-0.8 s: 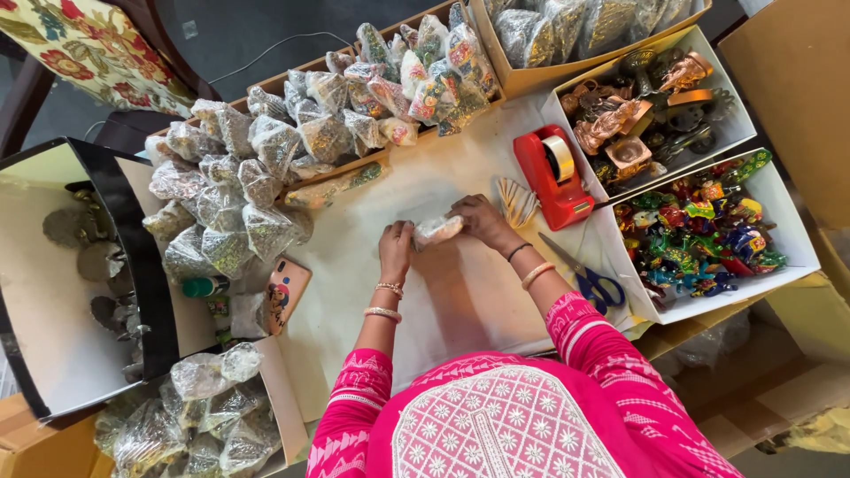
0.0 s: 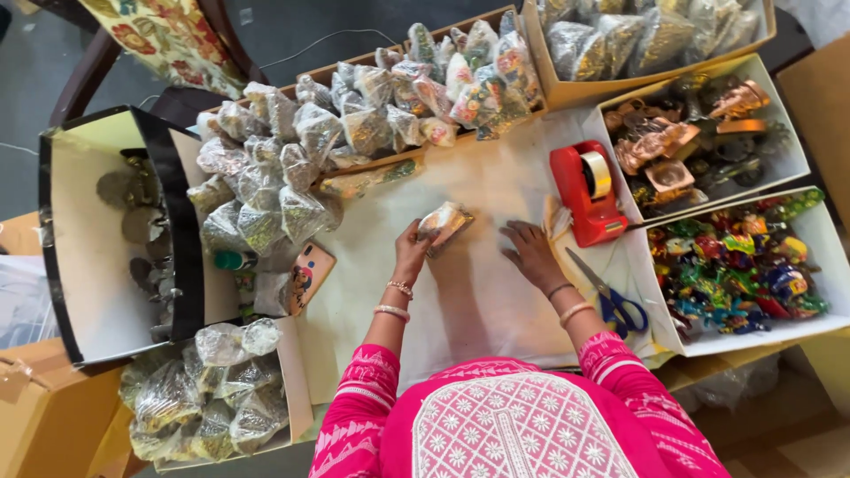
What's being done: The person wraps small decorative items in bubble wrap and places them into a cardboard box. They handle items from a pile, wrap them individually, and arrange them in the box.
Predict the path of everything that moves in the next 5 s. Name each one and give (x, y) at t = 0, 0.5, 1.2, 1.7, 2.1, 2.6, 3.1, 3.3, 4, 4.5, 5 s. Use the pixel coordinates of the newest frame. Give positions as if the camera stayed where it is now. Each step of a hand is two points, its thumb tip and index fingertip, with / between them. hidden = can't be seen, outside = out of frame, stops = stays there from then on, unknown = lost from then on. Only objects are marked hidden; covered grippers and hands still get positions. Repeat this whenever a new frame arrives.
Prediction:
small bubble-wrapped figurine: (444, 224) (357, 222) (353, 217) (348, 222) (361, 220) (430, 241) (432, 251) (433, 251) (437, 255) stops
left hand: (438, 233)/(432, 226) (354, 227)/(348, 219) (355, 226)/(336, 214) (349, 239)/(313, 241) (360, 239)/(345, 234) (413, 258)/(414, 248) (424, 287)/(428, 269) (423, 277)/(426, 260) (425, 258)/(425, 246) (425, 258)/(423, 241) (426, 262)/(442, 244)
right hand: (503, 249)/(503, 228) (500, 252)/(497, 231) (499, 251)/(496, 231) (500, 251)/(495, 233) (498, 251)/(494, 234) (456, 233)/(449, 218) (443, 261)/(439, 257) (442, 258)/(439, 250) (445, 245)/(432, 232) (446, 247)/(436, 230) (447, 245)/(439, 231)

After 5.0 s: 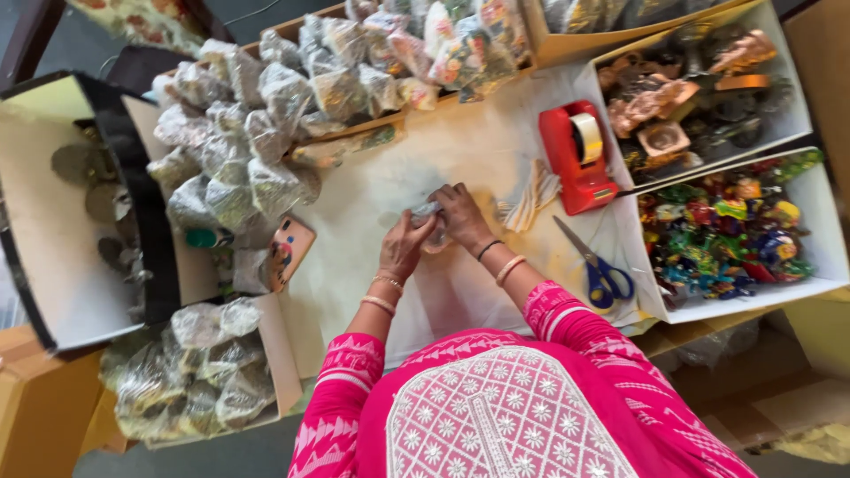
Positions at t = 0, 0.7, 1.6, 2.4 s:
small bubble-wrapped figurine: (430, 226) (442, 212) (441, 188) (439, 188)
left hand: (417, 232)/(433, 214) (420, 220)/(437, 204) (419, 197)/(435, 178) (420, 198)/(434, 179)
right hand: (438, 215)/(430, 200) (602, 169)/(608, 161) (619, 189)/(634, 179) (589, 223)/(589, 227)

